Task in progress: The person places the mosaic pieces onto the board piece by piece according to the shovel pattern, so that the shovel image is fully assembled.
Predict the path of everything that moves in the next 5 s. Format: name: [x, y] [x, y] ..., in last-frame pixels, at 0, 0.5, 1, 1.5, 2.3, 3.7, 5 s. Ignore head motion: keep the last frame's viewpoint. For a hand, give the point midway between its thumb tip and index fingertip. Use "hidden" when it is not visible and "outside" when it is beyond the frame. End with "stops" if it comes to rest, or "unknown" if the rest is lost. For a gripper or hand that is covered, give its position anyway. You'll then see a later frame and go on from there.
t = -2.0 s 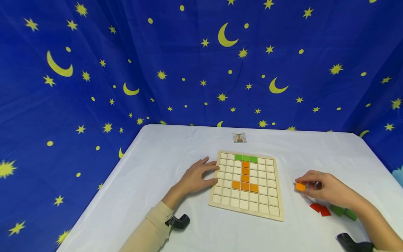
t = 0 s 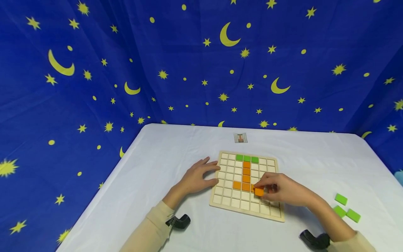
orange square tile: [259, 192] [248, 194] [246, 195] stops
right hand: [256, 193] [245, 195] [243, 196] [243, 197] [256, 193] [296, 195] [330, 200]

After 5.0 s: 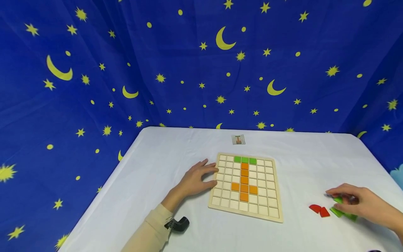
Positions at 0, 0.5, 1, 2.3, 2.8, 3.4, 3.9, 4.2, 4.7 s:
green square tile: [339, 200] [340, 199] [339, 198] [317, 190] [306, 187] [293, 187] [281, 187] [275, 188] [268, 189]
right hand: [327, 200] [334, 199] [336, 199] [313, 191] [303, 188] [290, 189] [278, 188] [272, 189] [265, 191]

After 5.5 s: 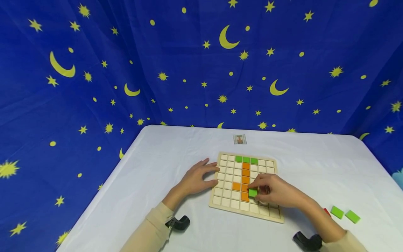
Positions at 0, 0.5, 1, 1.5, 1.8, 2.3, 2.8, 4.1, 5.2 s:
green square tile: [253, 193] [242, 194] [236, 195] stops
right hand: [249, 194] [239, 195] [232, 196] [232, 197] [232, 196] [232, 195] [235, 193] [273, 194] [306, 199]

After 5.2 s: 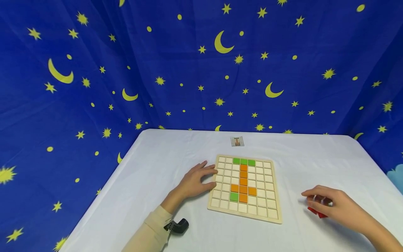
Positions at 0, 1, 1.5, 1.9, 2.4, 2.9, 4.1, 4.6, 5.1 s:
green square tile: hidden [333, 209] [331, 209] [331, 207] [328, 205] [314, 199] [282, 195] [273, 195] [268, 195]
right hand: [303, 199] [327, 210] [332, 211] [329, 210] [324, 207] [311, 199] [279, 196] [270, 196] [264, 197]

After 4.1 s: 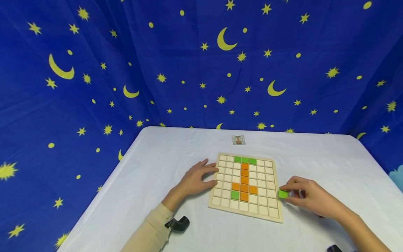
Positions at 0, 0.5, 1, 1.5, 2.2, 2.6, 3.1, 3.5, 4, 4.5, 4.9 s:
green square tile: [283, 194] [274, 194] [269, 194] [263, 196] [255, 198] stops
right hand: [280, 195] [271, 195] [266, 196] [260, 197] [251, 199] [250, 200] [257, 198] [267, 196] [284, 197] [299, 199] [313, 204]

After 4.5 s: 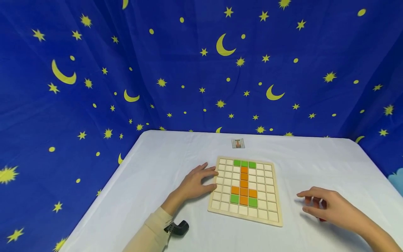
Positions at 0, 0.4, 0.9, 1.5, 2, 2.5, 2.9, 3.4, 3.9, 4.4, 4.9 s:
green square tile: [352, 219] [352, 219] [352, 219] [352, 219] [354, 222] [350, 221] [338, 216] [325, 211] [310, 208] [298, 206] [287, 202]
right hand: [299, 203] [313, 208] [332, 215] [347, 218] [348, 222] [343, 222] [334, 217] [320, 213] [307, 209] [294, 208] [283, 203]

